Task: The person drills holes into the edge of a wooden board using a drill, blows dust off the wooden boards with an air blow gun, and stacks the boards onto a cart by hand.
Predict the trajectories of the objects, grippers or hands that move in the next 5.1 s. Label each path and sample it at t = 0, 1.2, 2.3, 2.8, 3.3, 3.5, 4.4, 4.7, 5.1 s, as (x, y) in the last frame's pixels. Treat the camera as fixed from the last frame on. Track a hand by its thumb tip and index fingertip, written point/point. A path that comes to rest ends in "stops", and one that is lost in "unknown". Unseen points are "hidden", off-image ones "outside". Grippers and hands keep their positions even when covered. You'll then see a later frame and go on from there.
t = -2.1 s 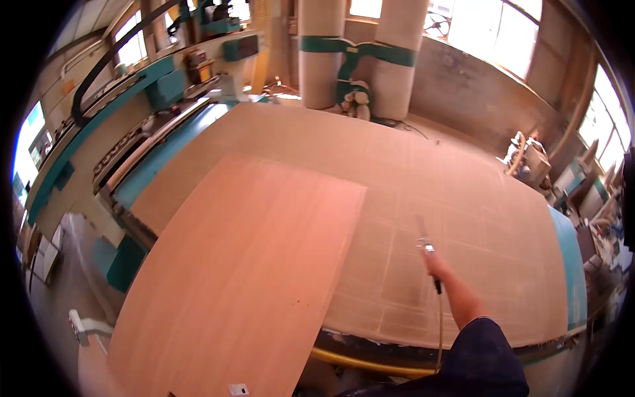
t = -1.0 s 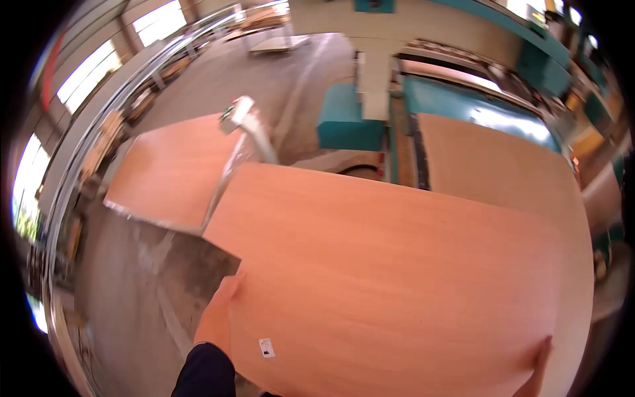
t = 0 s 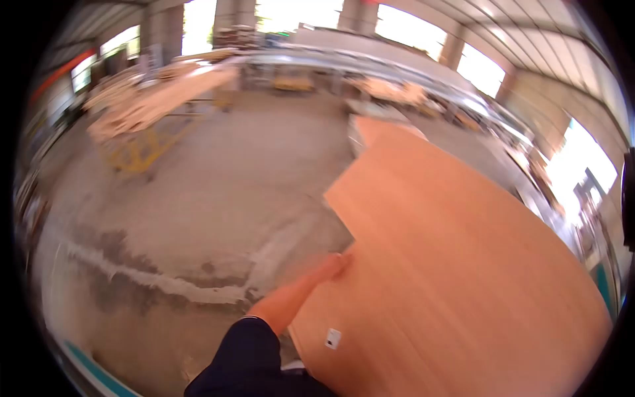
notched wooden board with white label: (456, 288) (190, 89) (192, 69) (197, 71) (191, 76) stops
left hand: (351, 258)/(344, 266) (120, 140)/(123, 147) (164, 84)/(163, 89) (175, 81)/(174, 86) (173, 83)/(171, 90) (171, 85)/(169, 91) (166, 89)/(167, 92) (167, 88)/(167, 91) (172, 88)/(170, 93)
right hand: (538, 363)/(533, 366) (310, 85)/(311, 93) (239, 58)/(240, 62) (230, 61)/(232, 65) (221, 63)/(223, 66) (220, 65)/(222, 68) (223, 66)/(227, 65) (224, 70)/(227, 72) (219, 71)/(218, 74)

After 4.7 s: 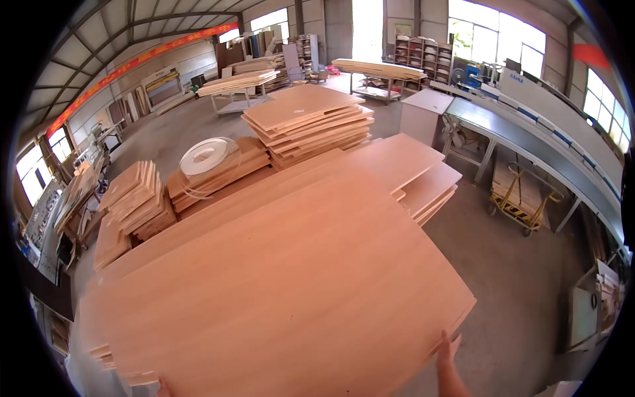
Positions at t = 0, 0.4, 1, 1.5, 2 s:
notched wooden board with white label: (283, 298) (268, 317) (242, 325) (228, 260) (232, 248)
left hand: (164, 365)/(168, 373) outside outside (158, 358)/(160, 356) (159, 347)/(163, 344)
right hand: (444, 332)/(449, 328) (422, 345)/(410, 342) (398, 318)/(395, 309) (353, 265)/(355, 260) (346, 255)/(346, 256)

